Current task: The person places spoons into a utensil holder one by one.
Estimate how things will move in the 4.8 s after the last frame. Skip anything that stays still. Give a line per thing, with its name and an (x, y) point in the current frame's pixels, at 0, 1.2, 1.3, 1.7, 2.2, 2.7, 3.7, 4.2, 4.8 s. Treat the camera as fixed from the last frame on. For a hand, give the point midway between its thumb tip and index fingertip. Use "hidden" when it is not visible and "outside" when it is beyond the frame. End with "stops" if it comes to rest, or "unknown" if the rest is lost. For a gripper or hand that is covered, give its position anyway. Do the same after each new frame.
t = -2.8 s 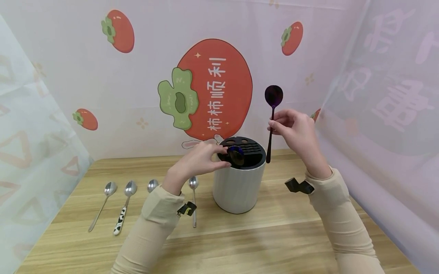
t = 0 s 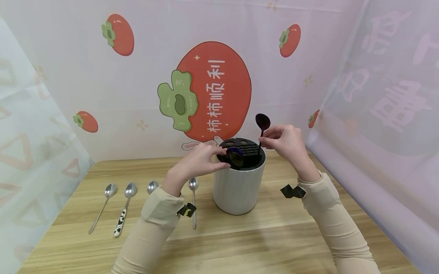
dark purple spoon: (261, 139) (240, 148) stops
right hand: (262, 139) (264, 149) (267, 149) (265, 152) (262, 155) (260, 158) (255, 162) stops

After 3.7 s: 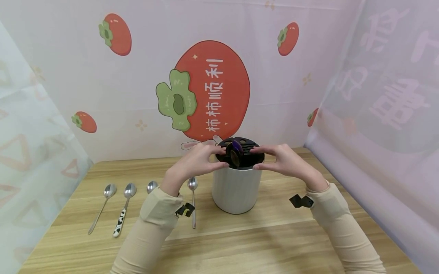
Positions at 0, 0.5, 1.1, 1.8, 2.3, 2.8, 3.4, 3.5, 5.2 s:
left hand: (227, 161) (227, 162) (220, 159) (201, 165) (194, 175) (193, 184) (195, 192) stops

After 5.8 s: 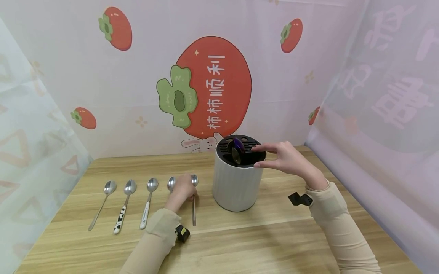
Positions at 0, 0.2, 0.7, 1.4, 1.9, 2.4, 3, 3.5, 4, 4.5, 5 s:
plain silver spoon: (194, 199) (194, 198) (195, 196) (193, 189) (195, 177) (198, 167) (201, 153) (204, 143) (205, 134) (207, 127) (213, 125)
left hand: (195, 193) (194, 193) (196, 192) (195, 185) (196, 176) (198, 163) (201, 150) (203, 140) (204, 129) (207, 123) (213, 120)

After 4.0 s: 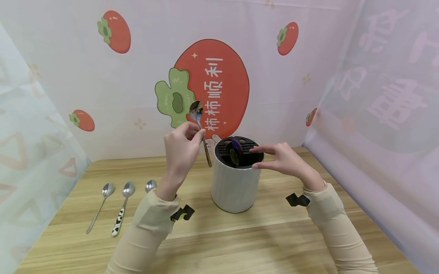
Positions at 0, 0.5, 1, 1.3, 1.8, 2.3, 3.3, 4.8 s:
plain silver spoon: (203, 135) (205, 128) (211, 126) (214, 128) (217, 132) (220, 138) (220, 145) hidden
left hand: (202, 130) (205, 124) (211, 122) (214, 124) (217, 129) (220, 136) (220, 146) (179, 170)

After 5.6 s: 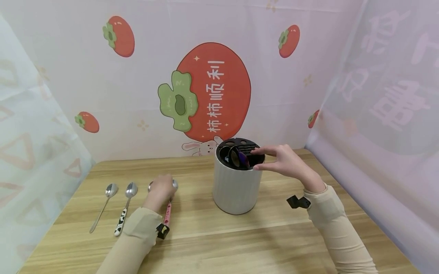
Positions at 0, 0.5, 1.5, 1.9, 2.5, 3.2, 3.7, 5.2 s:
pink-handled spoon: (169, 205) (169, 205) (170, 202) (170, 203) (170, 203) (171, 201) (171, 199) (177, 180)
left hand: (170, 195) (171, 195) (171, 195) (171, 195) (171, 196) (171, 194) (171, 192) (178, 173)

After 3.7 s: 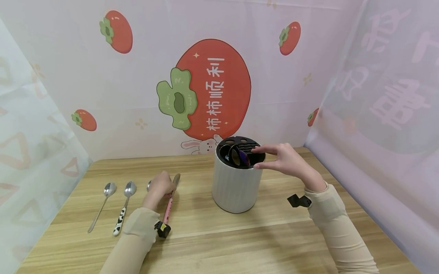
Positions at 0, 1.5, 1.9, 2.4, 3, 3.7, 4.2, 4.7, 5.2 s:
pink-handled spoon: (171, 199) (177, 179) (181, 171) (188, 162) (196, 153) (206, 145) (212, 137) (217, 132) (221, 136)
left hand: (170, 191) (177, 172) (181, 164) (189, 156) (196, 148) (205, 139) (212, 131) (216, 127) (221, 131)

